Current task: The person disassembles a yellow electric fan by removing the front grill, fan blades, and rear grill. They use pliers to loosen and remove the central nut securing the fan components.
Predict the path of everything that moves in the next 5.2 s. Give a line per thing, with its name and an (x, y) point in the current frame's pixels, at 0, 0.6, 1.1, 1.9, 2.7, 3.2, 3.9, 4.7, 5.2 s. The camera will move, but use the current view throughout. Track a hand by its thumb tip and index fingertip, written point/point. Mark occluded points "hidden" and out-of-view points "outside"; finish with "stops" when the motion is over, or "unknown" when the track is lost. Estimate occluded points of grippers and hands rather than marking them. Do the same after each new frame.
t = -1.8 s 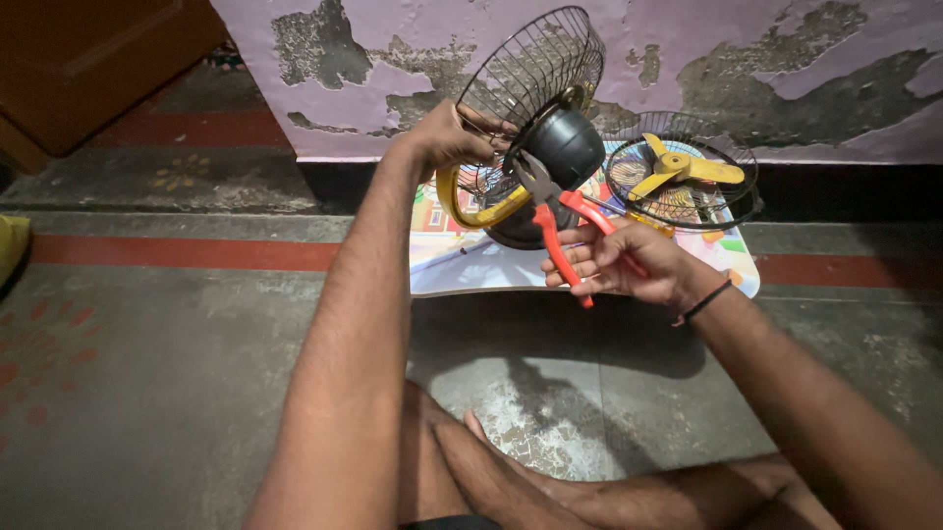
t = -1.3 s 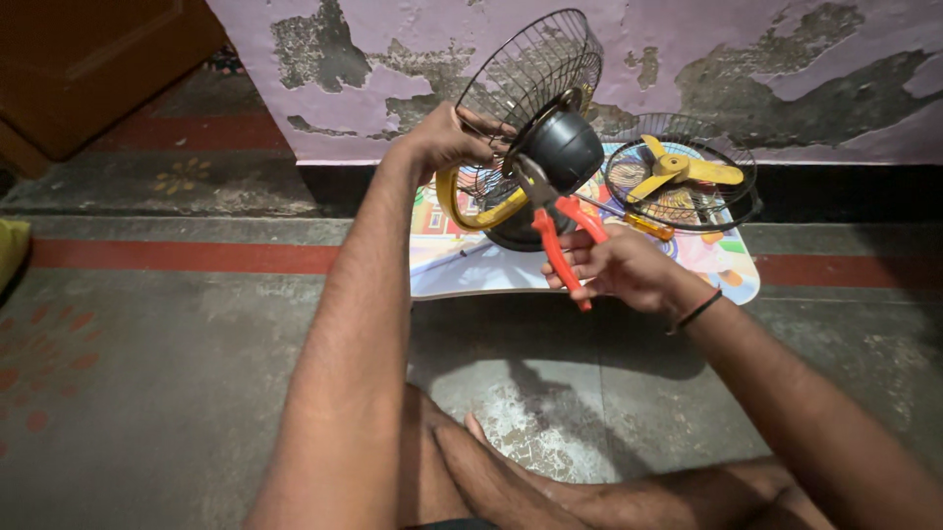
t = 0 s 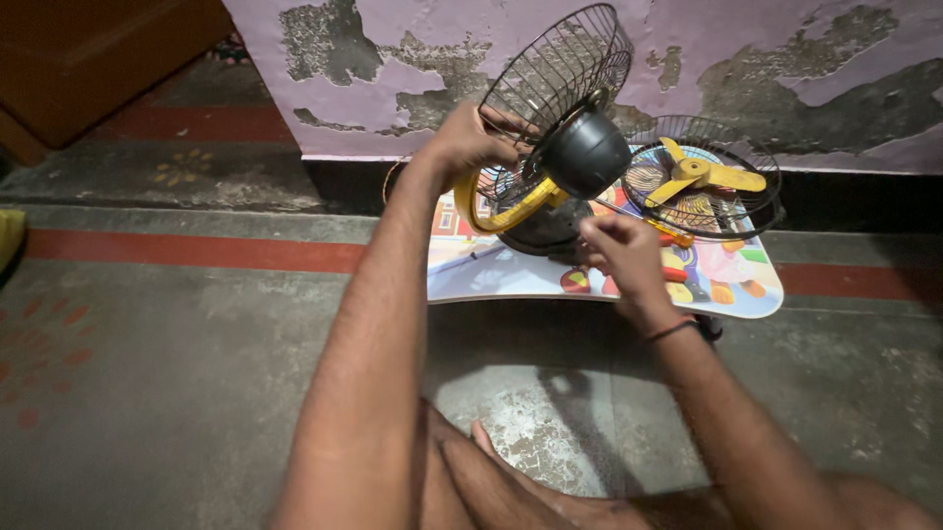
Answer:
left hand: (509, 163)/(528, 134) (509, 162)/(515, 135) (512, 162)/(516, 135) (523, 160)/(528, 126) (500, 171)/(474, 160) (538, 166)/(546, 166) (540, 158)/(545, 158) (534, 151)/(533, 153) (533, 145)/(531, 158)
right hand: (586, 232)/(584, 231) (545, 157)/(538, 168) (546, 159)/(542, 170) (546, 166)/(546, 167) (534, 120)/(545, 29) (531, 128)/(535, 43) (528, 129)/(526, 43) (500, 118)/(532, 110) (511, 127)/(524, 131)

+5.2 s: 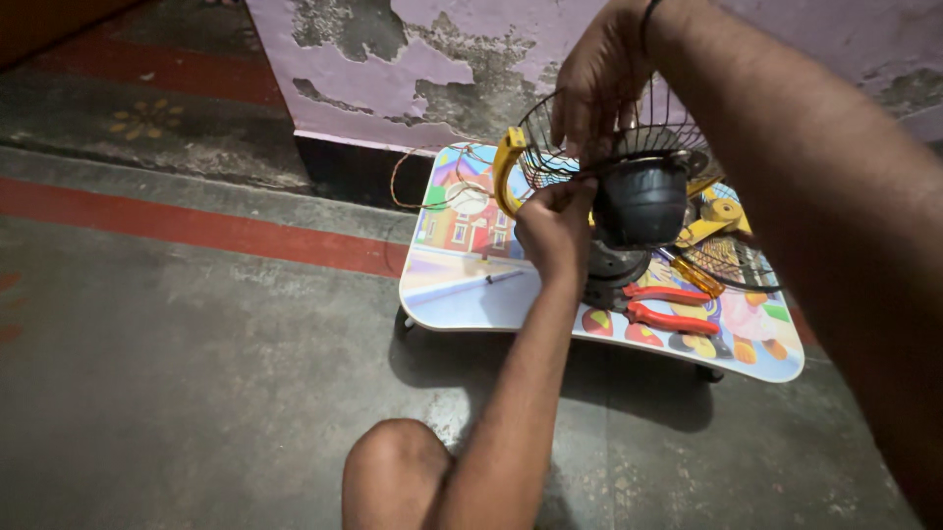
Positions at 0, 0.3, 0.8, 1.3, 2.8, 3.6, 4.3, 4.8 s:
black and yellow table fan: (631, 188) (631, 192) (638, 198) (634, 199) (657, 197) (654, 200) (657, 192) (655, 191)
left hand: (588, 182)/(579, 193) (592, 183)/(581, 189) (589, 188)/(580, 195) (587, 191)/(581, 195) (594, 194)/(576, 200) (588, 196)/(576, 203) (512, 144)/(505, 149) (605, 100)/(598, 114)
right hand: (567, 158)/(571, 159) (569, 160)/(568, 158) (574, 167)/(564, 163) (556, 172)/(540, 165) (615, 113)/(579, 145) (612, 130)/(584, 153) (636, 79)/outside (657, 279)/(617, 270)

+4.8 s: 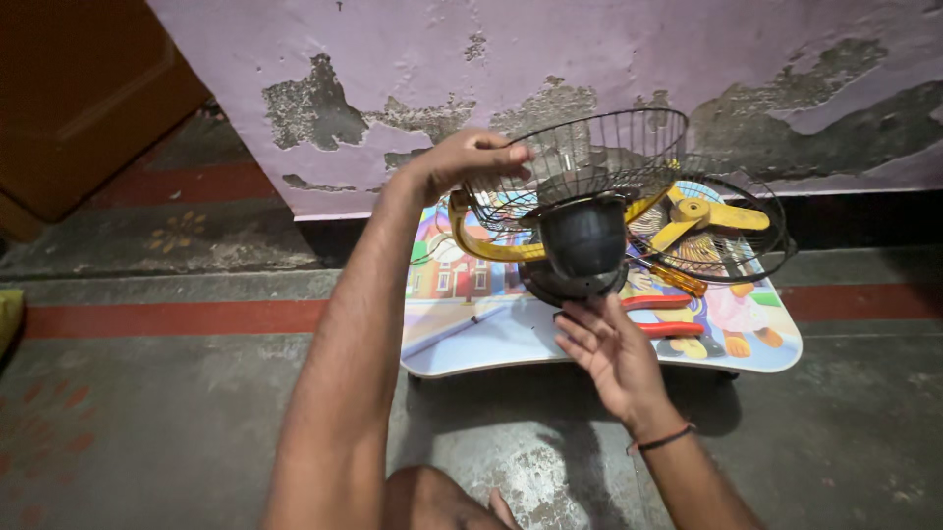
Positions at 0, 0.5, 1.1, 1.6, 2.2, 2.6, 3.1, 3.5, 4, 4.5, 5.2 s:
black and yellow table fan: (578, 224) (583, 222) (578, 217) (569, 202) (571, 208) (553, 211) (541, 213) stops
left hand: (519, 155)/(528, 163) (533, 210)/(536, 191) (501, 227)/(532, 200) (501, 216)/(529, 196) (506, 208)/(530, 179) (513, 202)/(538, 186) (502, 203)/(528, 191) stops
right hand: (617, 298)/(584, 296) (639, 241)/(614, 231) (559, 251)/(615, 160) (573, 242)/(594, 135) (575, 250)/(592, 142) (552, 230)/(558, 211) (536, 219)/(540, 218) stops

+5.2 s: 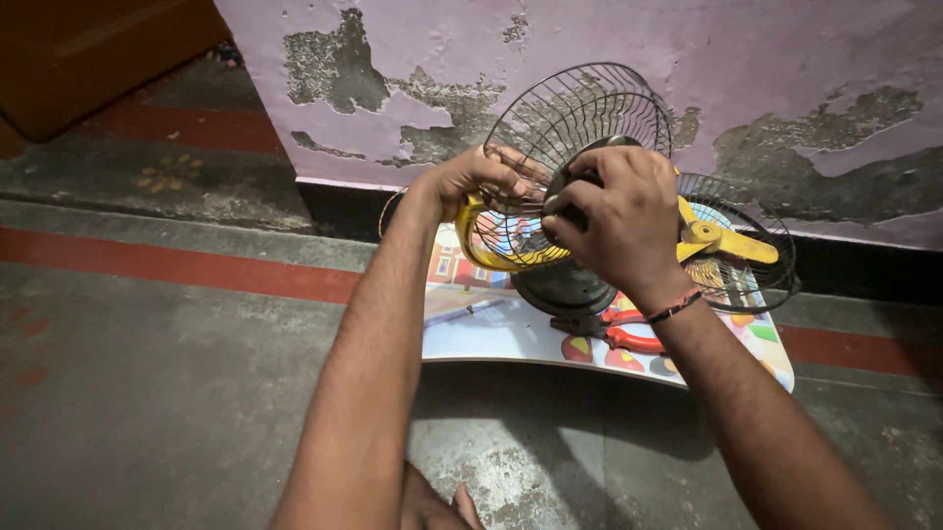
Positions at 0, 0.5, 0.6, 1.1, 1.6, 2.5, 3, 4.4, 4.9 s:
black and yellow table fan: (560, 203) (572, 204) (579, 204) (598, 210) (590, 206) stops
left hand: (517, 190)/(545, 180) (520, 187)/(547, 174) (523, 186)/(550, 173) (587, 119)/(588, 90) (596, 119)/(609, 108) (592, 133)/(616, 124) stops
right hand: (553, 216)/(566, 209) (563, 232)/(583, 190) (582, 233)/(611, 182) (668, 163)/(668, 152) (645, 155)/(648, 149) (628, 155)/(634, 155) (632, 154)/(636, 157) stops

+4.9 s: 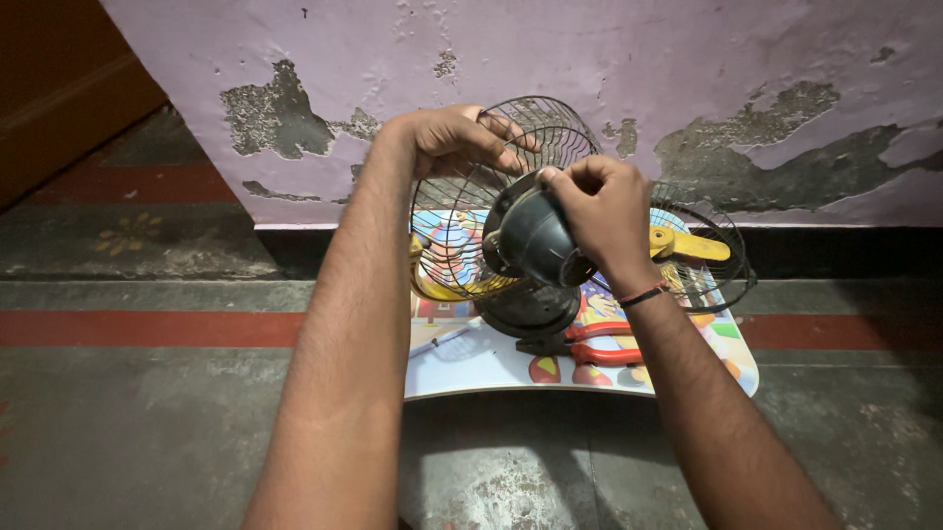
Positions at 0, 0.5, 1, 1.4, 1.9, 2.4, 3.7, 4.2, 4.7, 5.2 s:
red-handled pliers: (591, 343) (591, 343) (591, 343) (591, 343) (591, 343) (591, 343) (602, 381) (585, 368) (583, 388) (621, 392)
left hand: (507, 162)/(535, 147) (506, 160)/(532, 146) (507, 162)/(533, 146) (508, 163)/(525, 149) (515, 145)/(511, 142) (409, 235)/(368, 213) (490, 236)/(428, 148) (473, 237)/(445, 184) (538, 185)/(500, 74) (518, 138)/(499, 85)
right hand: (549, 173)/(560, 184) (551, 180)/(555, 179) (550, 171)/(559, 181) (545, 179)/(556, 182) (566, 161)/(569, 169) (580, 313)/(580, 310) (612, 422)/(573, 386) (617, 416)/(542, 368) (604, 443)/(548, 391) (652, 464)/(596, 393)

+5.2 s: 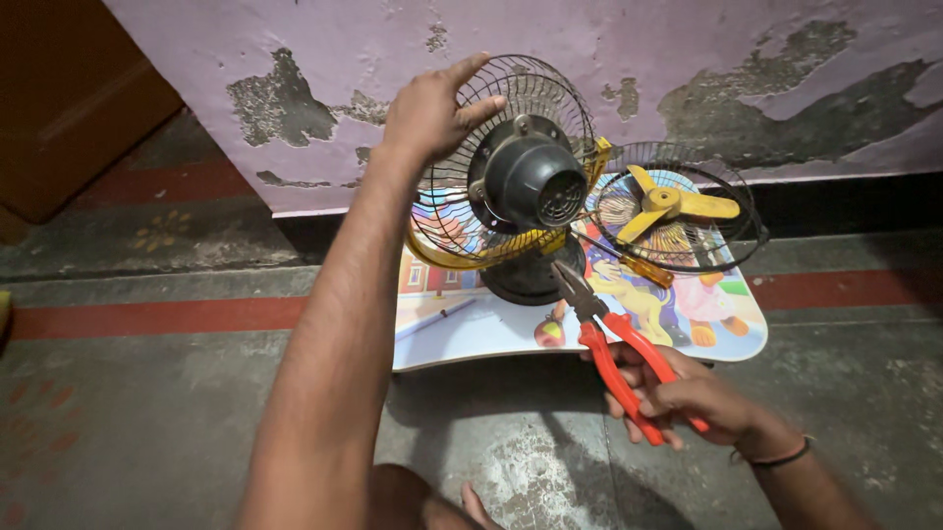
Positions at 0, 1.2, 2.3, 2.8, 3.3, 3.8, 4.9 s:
red-handled pliers: (614, 344) (624, 214) (611, 231) (607, 234) (597, 242) (616, 259) (598, 305)
left hand: (503, 105)/(482, 54) (471, 106)/(460, 118) (504, 284)/(475, 279) (529, 244)/(503, 240) (504, 252)/(491, 229) (506, 253)/(493, 227) (558, 324)/(562, 316)
right hand: (642, 408)/(592, 348) (643, 241)/(648, 172) (637, 250)/(640, 192) (653, 268)/(647, 198) (640, 260)/(624, 222) (632, 296)/(641, 262) (618, 326)/(603, 311)

